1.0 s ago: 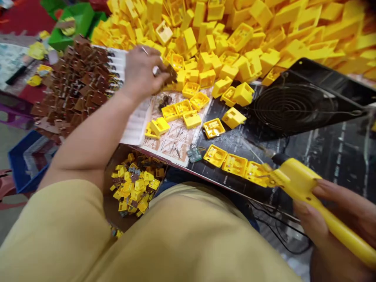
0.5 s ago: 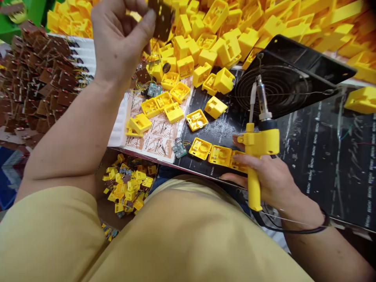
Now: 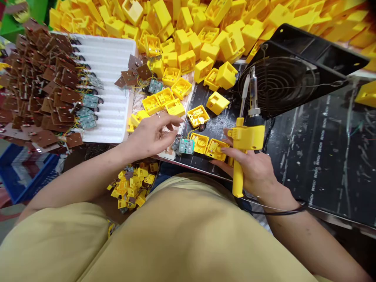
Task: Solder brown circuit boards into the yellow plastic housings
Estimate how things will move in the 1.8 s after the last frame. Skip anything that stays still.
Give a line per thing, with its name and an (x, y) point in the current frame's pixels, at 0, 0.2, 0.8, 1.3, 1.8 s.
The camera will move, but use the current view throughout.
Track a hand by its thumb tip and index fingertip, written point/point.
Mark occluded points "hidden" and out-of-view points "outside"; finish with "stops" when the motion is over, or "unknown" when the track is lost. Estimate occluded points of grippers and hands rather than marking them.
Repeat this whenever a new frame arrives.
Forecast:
yellow soldering gun: (246, 139) (246, 138) (293, 153) (273, 166) (256, 177)
left hand: (175, 133)/(181, 131) (191, 131)/(182, 132) (203, 136)/(202, 138) stops
right hand: (215, 158)/(219, 151) (215, 159)/(220, 151) (252, 177)/(255, 165) unknown

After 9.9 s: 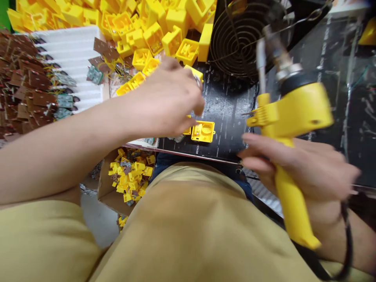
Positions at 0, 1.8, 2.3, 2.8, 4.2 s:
yellow soldering gun: (291, 118) (256, 170) (285, 162) hidden (208, 95)
yellow plastic housing: (203, 132) (203, 132) (203, 132) (197, 146) hidden
yellow plastic housing: hidden (170, 94) (170, 94) (170, 94) (187, 120)
yellow plastic housing: hidden (117, 112) (117, 112) (117, 112) (168, 126)
yellow plastic housing: hidden (113, 122) (113, 122) (113, 122) (164, 133)
left hand: (190, 119)/(184, 118) (194, 125)/(190, 132) (198, 126)/(193, 126) (188, 157)/(200, 143) (163, 130)/(165, 117)
right hand: (235, 153)/(233, 144) (256, 194)/(257, 195) (267, 187)/(272, 170) unknown

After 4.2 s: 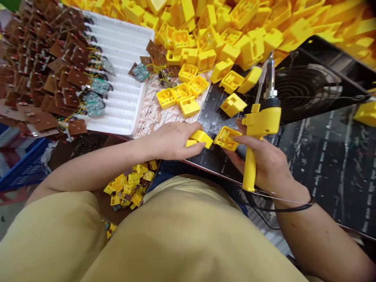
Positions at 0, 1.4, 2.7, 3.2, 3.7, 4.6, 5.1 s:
yellow soldering gun: (261, 124) (271, 139) hidden (262, 177) (283, 175) (258, 172) hidden
yellow plastic housing: (228, 139) (249, 157) (264, 155) stops
yellow plastic housing: (202, 139) (230, 151) stops
yellow plastic housing: (191, 143) (209, 145) stops
left hand: (202, 142)/(198, 129) (175, 74)/(170, 76) (203, 140)/(199, 144) (199, 146)/(197, 149) (201, 144)/(197, 148) (205, 134)/(202, 138) (204, 133)/(200, 139)
right hand: (229, 149)/(230, 140) (234, 160)/(238, 153) unknown

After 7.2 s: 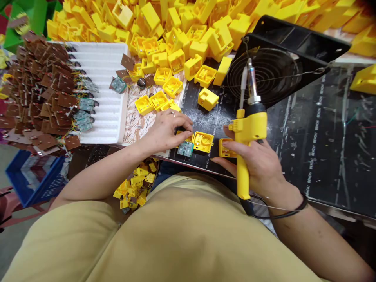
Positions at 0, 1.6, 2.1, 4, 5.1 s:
yellow soldering gun: (249, 129) (256, 173) (263, 162) (304, 145) (238, 133)
yellow plastic housing: (227, 148) (231, 148) (231, 148) (231, 148) (213, 145)
yellow plastic housing: (184, 136) hidden (188, 143) hidden (169, 140)
brown and green circuit board: (186, 148) hidden (180, 151) (186, 152) (166, 150)
left hand: (191, 132)/(191, 133) (192, 137)/(188, 142) (189, 136)/(191, 136) (194, 136)/(190, 137) (154, 87)/(146, 90)
right hand: (214, 156)/(221, 145) (255, 196)/(259, 192) (257, 184)/(272, 159) (256, 167)/(255, 157) (209, 153)/(212, 145)

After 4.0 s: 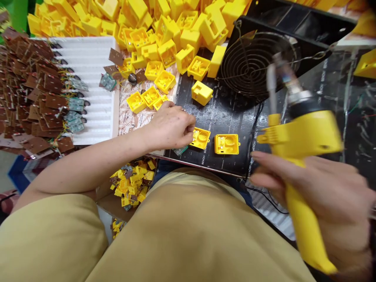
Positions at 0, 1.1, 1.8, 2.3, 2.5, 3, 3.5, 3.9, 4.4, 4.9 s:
yellow soldering gun: (301, 139) (233, 129) (287, 114) (277, 133) (308, 132) (257, 130) (267, 183) (269, 178) (270, 172) hidden
yellow plastic housing: (227, 144) (208, 141) stops
brown and green circuit board: (181, 150) (160, 149) hidden hidden hidden hidden hidden hidden hidden hidden
brown and green circuit board: hidden hidden (186, 140) (205, 144) (180, 152) hidden hidden hidden hidden hidden
left hand: (188, 133)/(185, 134) (146, 83)/(137, 86) (193, 136)/(200, 134) (209, 125)/(220, 130) (208, 129)/(210, 138) (196, 138)/(191, 139) stops
right hand: (251, 163)/(250, 153) (204, 149)/(207, 142) (206, 167)/(236, 146) (194, 157)/(209, 146) (205, 165)/(235, 146) (218, 156)/(224, 149) (270, 200)/(285, 189) unknown

